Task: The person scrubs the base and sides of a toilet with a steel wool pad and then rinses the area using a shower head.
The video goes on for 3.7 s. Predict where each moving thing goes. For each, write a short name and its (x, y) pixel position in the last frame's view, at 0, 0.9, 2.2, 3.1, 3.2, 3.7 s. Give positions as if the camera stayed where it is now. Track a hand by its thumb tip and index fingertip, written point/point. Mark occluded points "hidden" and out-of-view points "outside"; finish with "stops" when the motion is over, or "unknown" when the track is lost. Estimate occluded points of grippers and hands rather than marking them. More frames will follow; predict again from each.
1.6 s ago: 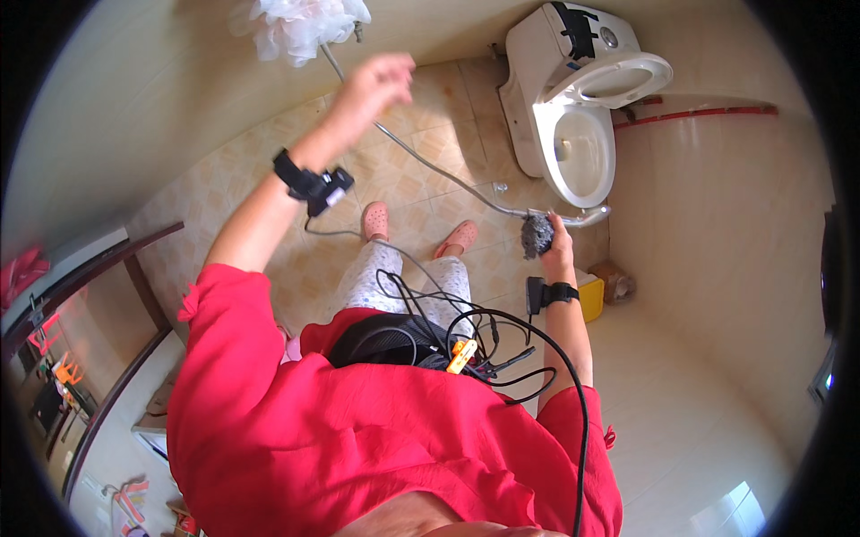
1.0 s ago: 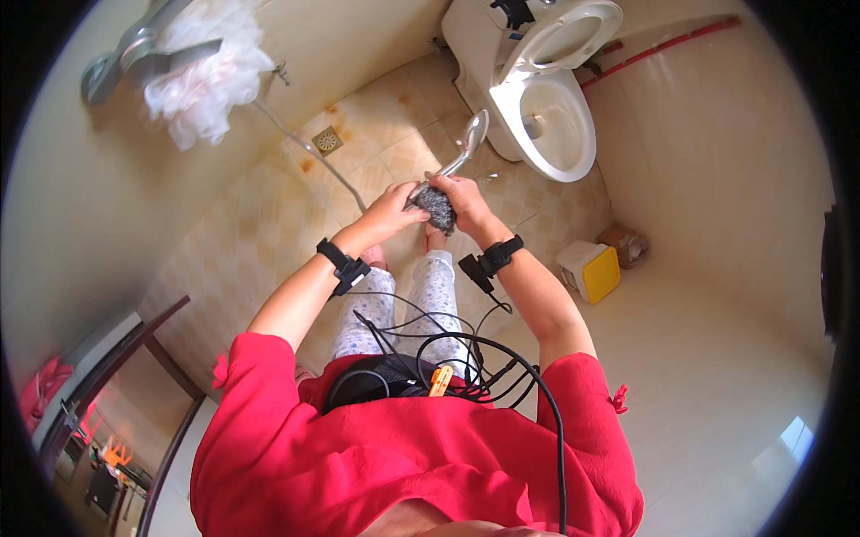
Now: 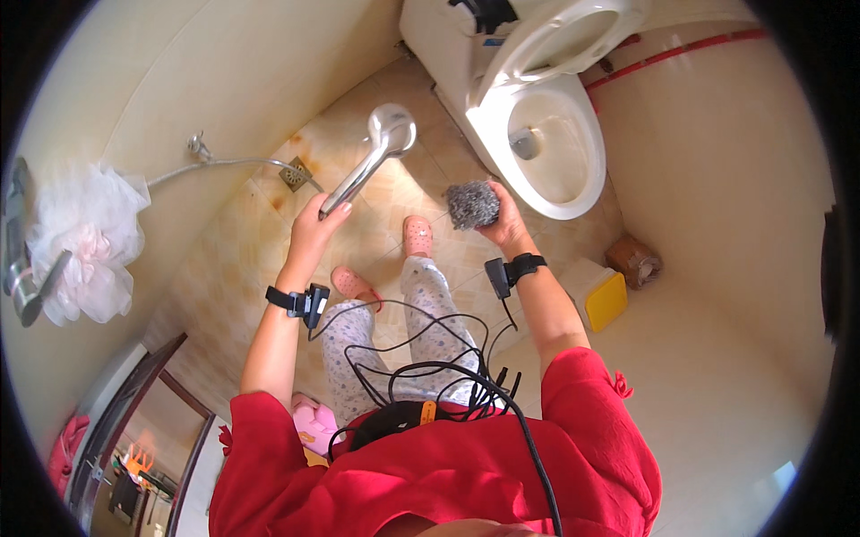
chrome handheld shower head: (367, 166) (285, 154) (281, 128) (272, 137) stops
gray steel wool pad: (472, 205) (408, 173) (444, 138) (452, 161) (458, 154) (458, 154)
left hand: (347, 207)/(343, 206) (263, 172)/(256, 167) (261, 152)/(252, 140) stops
right hand: (492, 180)/(470, 184) (416, 162)/(410, 164) (435, 150)/(437, 138) (444, 168)/(445, 158) (447, 162)/(449, 153) (448, 164)/(451, 163)

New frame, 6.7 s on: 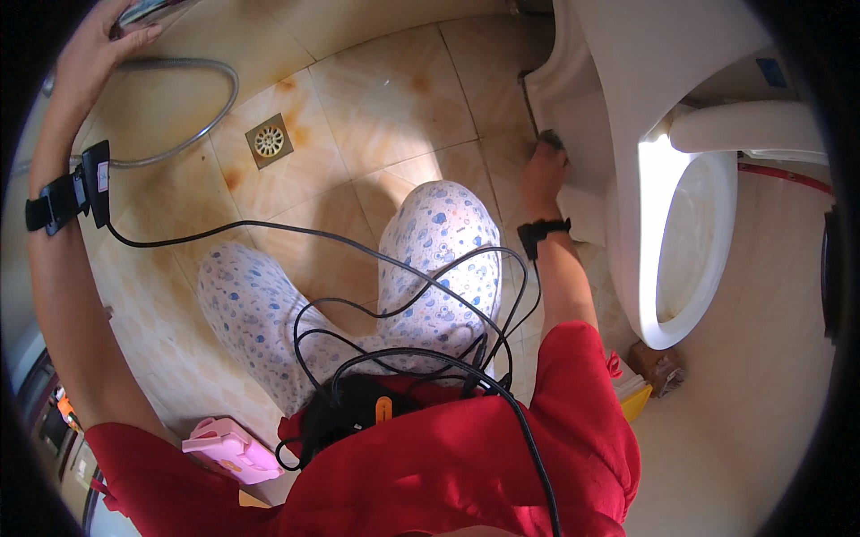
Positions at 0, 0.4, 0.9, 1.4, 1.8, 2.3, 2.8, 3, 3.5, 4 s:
chrome handheld shower head: (141, 9) outside outside outside outside outside outside outside outside outside
gray steel wool pad: (550, 141) (549, 123) (555, 113) (522, 186) (585, 198) (586, 242) (559, 146) (572, 186) (570, 190) (580, 237)
left hand: (143, 30)/(130, 5) (164, 14)/outside (152, 13)/outside outside (157, 8)/outside (188, 0)/outside (157, 32)/(148, 4) (140, 48)/(130, 20) (144, 40)/(133, 8) (139, 43)/(129, 13)
right hand: (539, 156)/(542, 146) (539, 139)/(550, 121) (545, 130)/(557, 113) (520, 197)/(531, 176) (562, 202)/(571, 194) (571, 245)/(581, 236) (553, 164)/(562, 168) (566, 195)/(571, 203) (565, 194)/(575, 205) (574, 239)/(583, 250)

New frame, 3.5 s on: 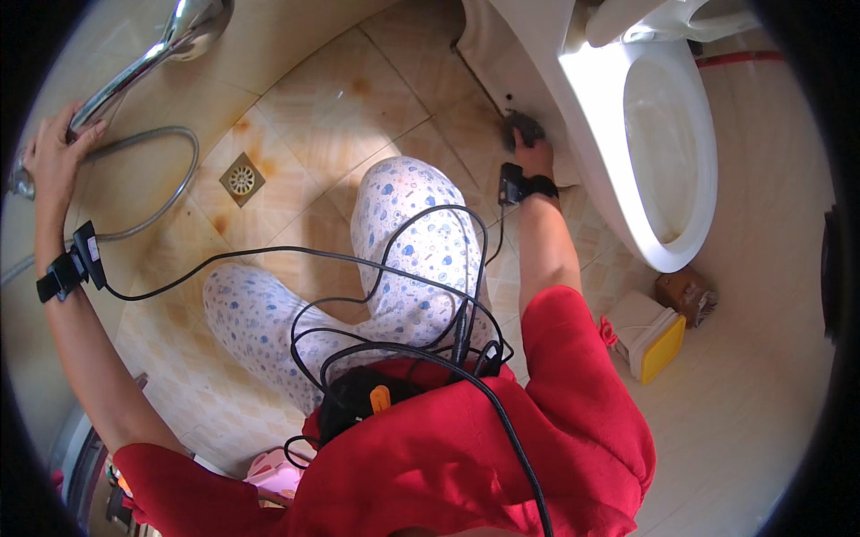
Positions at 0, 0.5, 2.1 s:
chrome handheld shower head: (141, 67) (138, 71) (125, 96)
gray steel wool pad: (521, 130) (553, 176) (576, 185)
left hand: (92, 128)/(77, 109) (89, 132)/(75, 115) (81, 153)/(68, 136)
right hand: (516, 135)/(533, 143) (547, 179)/(561, 188) (566, 184)/(586, 178)

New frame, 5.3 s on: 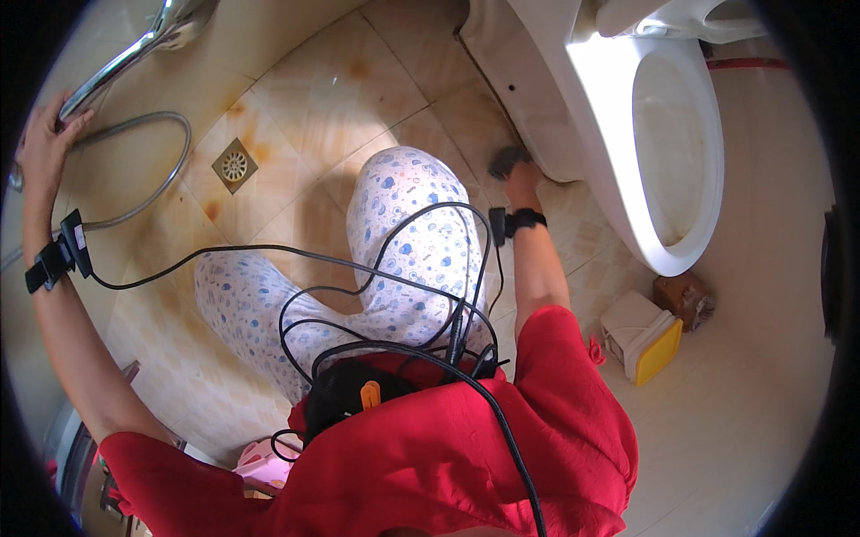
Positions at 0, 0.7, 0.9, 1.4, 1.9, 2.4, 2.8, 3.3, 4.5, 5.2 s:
chrome handheld shower head: (132, 55) hidden hidden hidden (57, 102) hidden (57, 104) (99, 157) (164, 147) (178, 124)
gray steel wool pad: (508, 161) (530, 140) (513, 141) (485, 38) (473, 5) (506, 26) (498, 55) (480, 45) (471, 47) (457, 41)
right hand: (509, 167)/(516, 163) (538, 140)/(554, 139) (516, 142)/(532, 133) (485, 44)/(511, 25) (467, 16)/outside (487, 54)/(509, 27) (482, 63)/(506, 48) (460, 72)/(478, 51) (469, 72)/(473, 60) (442, 51)/(456, 51)

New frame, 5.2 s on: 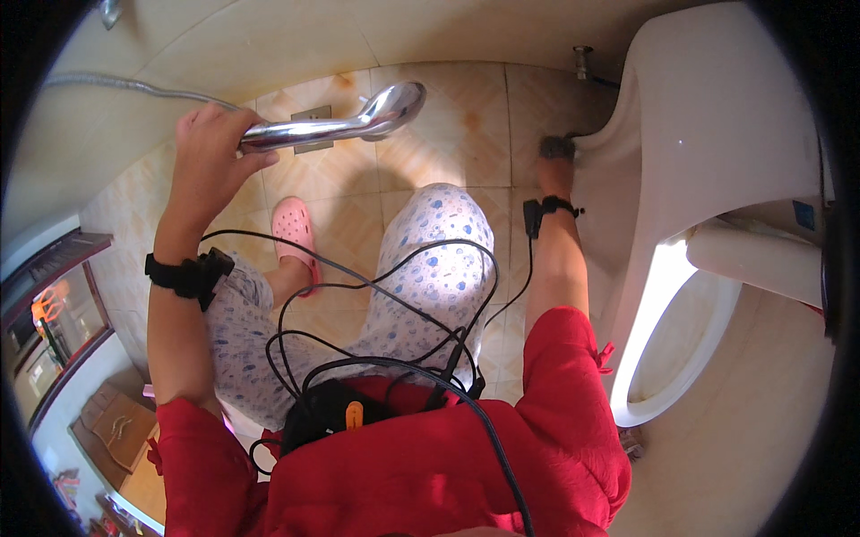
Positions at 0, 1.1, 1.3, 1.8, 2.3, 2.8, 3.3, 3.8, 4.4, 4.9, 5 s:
chrome handheld shower head: (335, 129) (289, 148) (284, 146) (302, 144) (281, 169) (289, 172) (292, 181) (299, 177) (276, 171) (260, 186) (260, 184)
gray steel wool pad: (556, 148) (580, 144) (573, 136) (564, 154) (619, 190) (616, 187) (622, 182) (615, 184) (579, 202) (608, 186) (610, 186)
left hand: (267, 157)/(261, 123) (226, 171)/(219, 146) (225, 167)/(218, 140) (241, 165)/(230, 144) (222, 191)/(210, 165) (232, 194)/(217, 166) (231, 201)/(217, 171) (240, 197)/(226, 168) (217, 187)/(205, 168) (216, 196)/(205, 172) (218, 195)/(204, 174)
right hand: (542, 153)/(551, 154) (564, 165)/(591, 143) (559, 144)/(584, 137) (549, 171)/(570, 162) (608, 197)/(643, 189) (618, 191)/(645, 180) (625, 194)/(650, 181) (621, 190)/(650, 181) (572, 199)/(597, 198) (620, 195)/(607, 192) (619, 184)/(609, 186)

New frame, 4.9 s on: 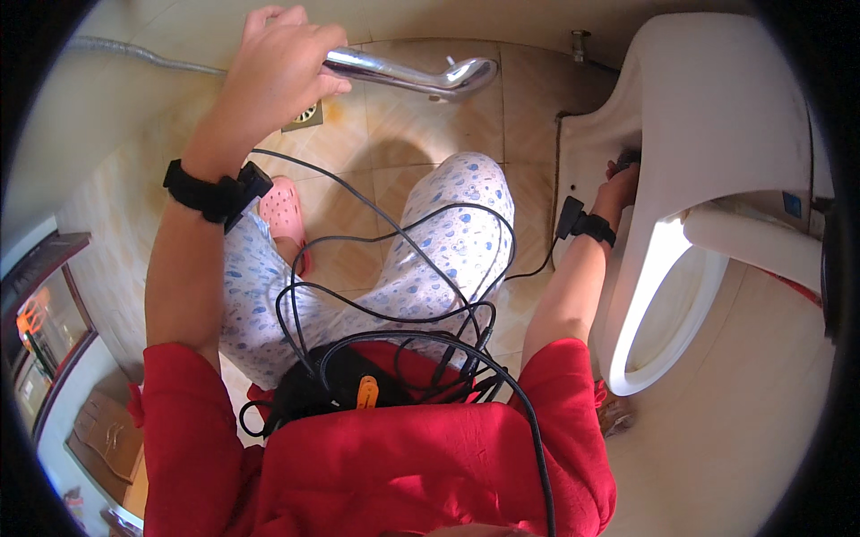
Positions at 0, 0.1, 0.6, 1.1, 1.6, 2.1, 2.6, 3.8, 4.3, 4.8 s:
chrome handheld shower head: (407, 78) (409, 76) (403, 76) (418, 72) (424, 69) (425, 66) (468, 66) (472, 68) (477, 65) (510, 76)
gray steel wool pad: (628, 160) (628, 160) (562, 149) (598, 131) (619, 170) (611, 148) (587, 163) (596, 158) (577, 155) (594, 169)
left hand: (345, 78)/(343, 50) (349, 78)/(343, 51) (354, 77)/(342, 55) (358, 77)/(352, 46) (351, 73)/(346, 42) (357, 62)/(350, 40) (401, 63)/(406, 35) (410, 61)/(411, 39) (413, 61)/(418, 35) (450, 66)/(457, 47)
right hand: (637, 167)/(626, 165) (636, 158)/(626, 161) (563, 156)/(580, 145) (587, 140)/(602, 135) (618, 170)/(621, 167) (601, 160)/(619, 153) (576, 170)/(585, 161) (587, 163)/(595, 163) (566, 167)/(580, 155) (585, 179)/(595, 173)

